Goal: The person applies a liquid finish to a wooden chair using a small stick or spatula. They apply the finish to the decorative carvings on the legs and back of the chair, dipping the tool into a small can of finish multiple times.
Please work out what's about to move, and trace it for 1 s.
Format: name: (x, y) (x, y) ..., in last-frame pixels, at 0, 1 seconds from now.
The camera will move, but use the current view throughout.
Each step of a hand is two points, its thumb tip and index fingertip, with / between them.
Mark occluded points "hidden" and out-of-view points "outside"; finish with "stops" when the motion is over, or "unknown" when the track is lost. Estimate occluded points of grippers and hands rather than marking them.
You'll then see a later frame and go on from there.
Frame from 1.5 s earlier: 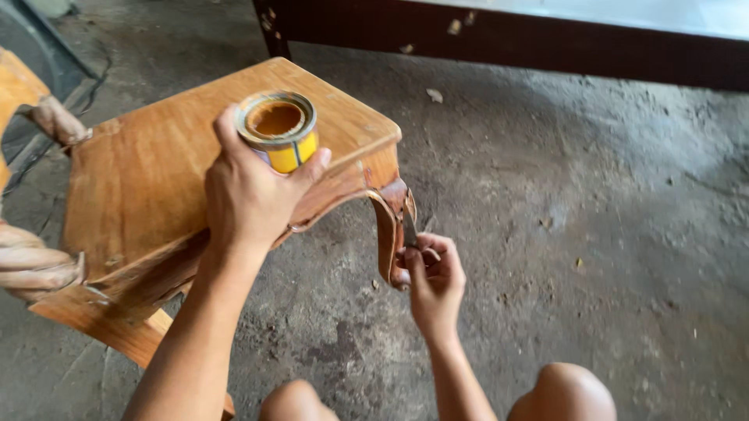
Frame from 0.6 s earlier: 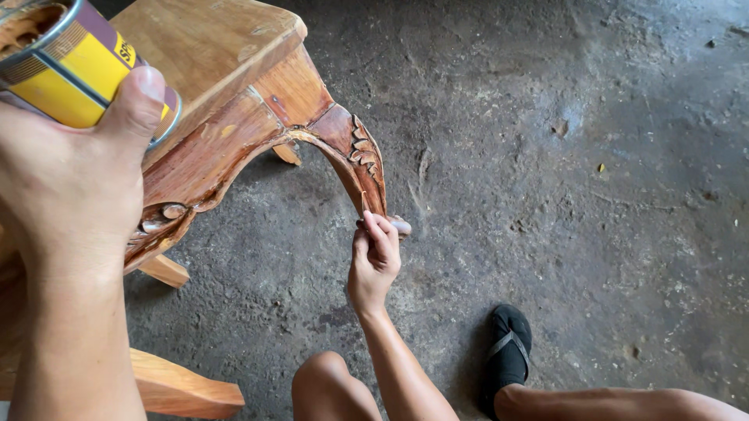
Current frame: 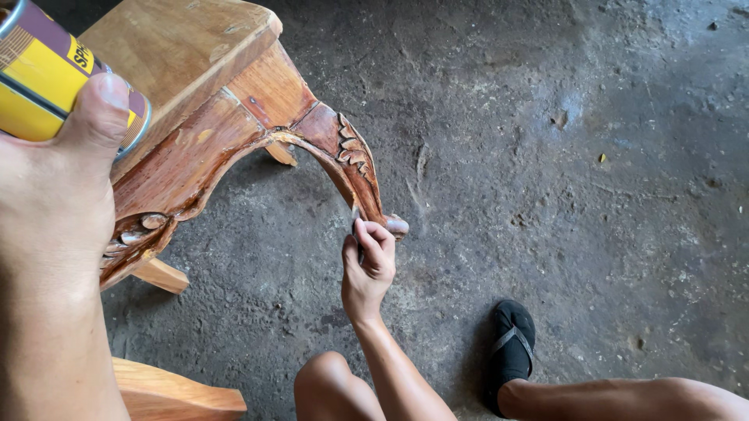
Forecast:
left hand: (125, 115)/(88, 88) (132, 120)/(102, 100)

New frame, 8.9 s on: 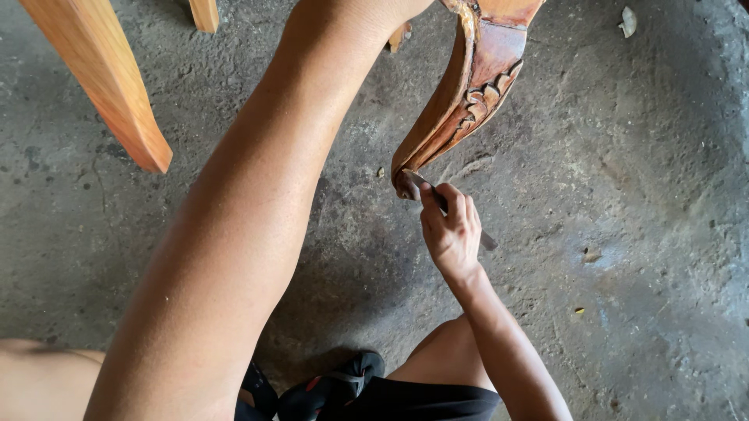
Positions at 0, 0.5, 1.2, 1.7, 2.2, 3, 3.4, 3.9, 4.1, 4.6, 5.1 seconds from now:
small black-handled knife: (446, 207) (446, 197) (428, 209) (495, 164) (504, 154) (511, 184) (503, 176) (472, 198) (472, 186) (477, 162) (473, 183)
right hand: (431, 203)/(424, 183) (429, 196)/(424, 171) (436, 210)/(445, 188) (492, 170)/(503, 152) (482, 155)/(492, 139) (485, 180)/(491, 151) (480, 178)/(488, 148) (460, 192)/(463, 169) (464, 189)/(470, 170) (466, 166)/(470, 149) (459, 187)/(463, 162)

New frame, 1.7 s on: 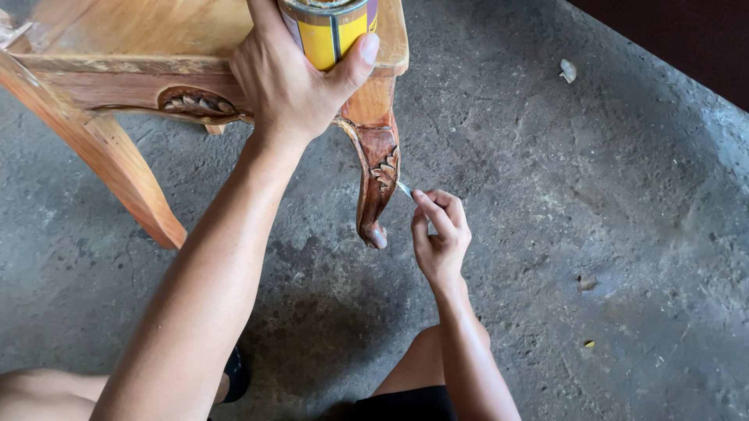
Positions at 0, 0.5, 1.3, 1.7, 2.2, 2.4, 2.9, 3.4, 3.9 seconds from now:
small yellow and purple can of finish: (330, 26) (331, 31) (329, 33) (332, 35) (327, 35) (329, 39) (369, 49) (366, 60) (367, 72)
small black-handled knife: (421, 202) (428, 193) (435, 215) (425, 210) (413, 234) (412, 224) (412, 203) (414, 221) (419, 225)
left hand: (368, 47)/outside (369, 51)/outside (360, 50)/(289, 2) (364, 50)/(292, 7) (362, 42)/(295, 9) (367, 54)/(305, 5) (407, 80)/(333, 16) (403, 90)/(326, 23) (401, 99)/(326, 36)
right hand: (423, 208)/(422, 191) (415, 197)/(411, 183) (417, 216)/(407, 193) (411, 216)/(403, 191) (405, 230)/(397, 211) (409, 227)/(405, 210) (408, 208)/(401, 194) (407, 227)/(398, 205) (408, 229)/(397, 208)

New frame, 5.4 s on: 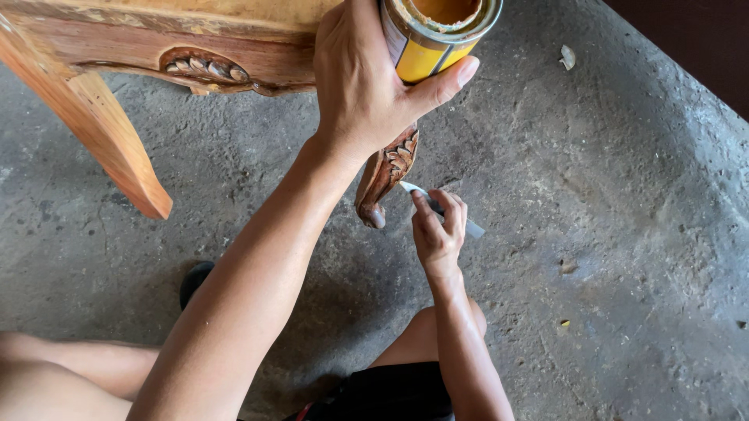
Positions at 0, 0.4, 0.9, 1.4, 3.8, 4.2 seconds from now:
small yellow and purple can of finish: (438, 32) (438, 80) (445, 219) (275, 270) outside outside
small black-handled knife: (439, 208) (457, 233) (534, 231) hidden hidden (112, 193)
left hand: (469, 71)/outside (460, 135)/(403, 32) (447, 245)/(418, 170) (300, 304)/(258, 239) outside outside
right hand: (424, 207)/(416, 191) (465, 227)/(477, 207) (539, 228)/(563, 207) unknown

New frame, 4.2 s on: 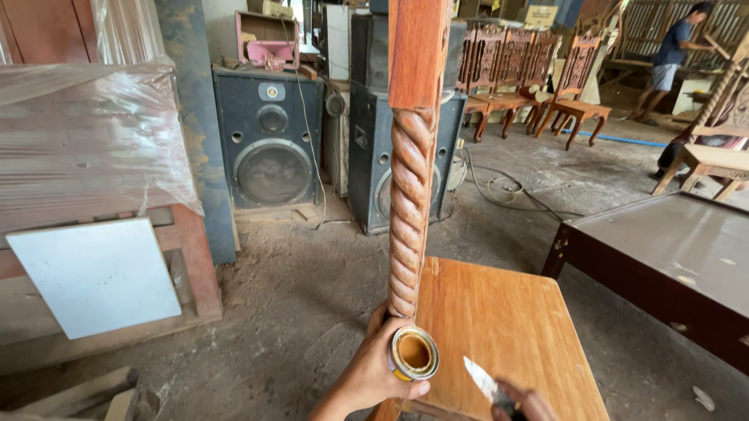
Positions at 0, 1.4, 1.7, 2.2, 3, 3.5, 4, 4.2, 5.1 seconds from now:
small yellow and purple can of finish: (412, 355) (407, 327) (401, 321) (363, 320) (325, 384) (305, 402) (293, 417) (292, 420) outside
small black-handled knife: (494, 392) (434, 144) (472, 191) (504, 157) (503, 115) (511, 119) (520, 116) (506, 118) (727, 0)
left hand: (427, 383)/(416, 325) (424, 345)/(406, 299) (412, 317)/(400, 290) (406, 347)/(358, 285) outside/(321, 349) outside/(300, 367) outside/(285, 378) outside/(285, 374) outside
right hand: (498, 395)/(507, 374) (454, 159)/(446, 141) (479, 201)/(479, 185) (508, 162)/(506, 155) (500, 126)/(507, 114) (503, 128)/(515, 115) (522, 121)/(523, 114) (516, 120)/(512, 118) outside/(669, 7)

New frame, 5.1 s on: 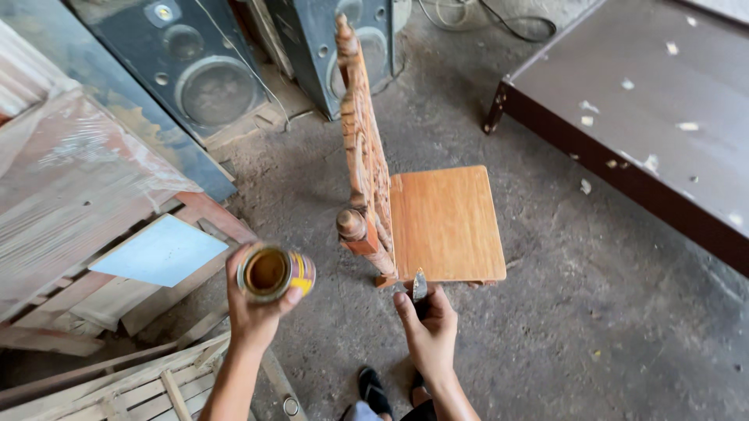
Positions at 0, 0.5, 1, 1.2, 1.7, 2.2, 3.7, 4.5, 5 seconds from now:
small yellow and purple can of finish: (275, 272) (277, 124) (332, 94) (331, 76) (294, 114) (372, 158) outside (394, 381) (395, 316)
small black-handled knife: (420, 295) (378, 286) (374, 305) (370, 284) (397, 270) (529, 244) outside (489, 367) (425, 301)
carved wooden chair: (404, 222) (404, 222) (386, 200) (383, 200) (377, 175) (416, 179) (362, 222) stops
left hand: (299, 291)/(257, 242) (283, 137)/(287, 99) (317, 117)/(357, 74) (323, 100)/(356, 58) (292, 144)/(307, 94) (394, 181)/(362, 121) outside (420, 393)/(380, 358) (412, 321)/(375, 297)
right hand: (399, 295)/(406, 288) (342, 288)/(375, 267) (353, 288)/(380, 282) (352, 268)/(378, 262) (382, 254)/(400, 241) (493, 233)/(515, 210) outside (501, 377)/(493, 354) (443, 306)/(429, 293)

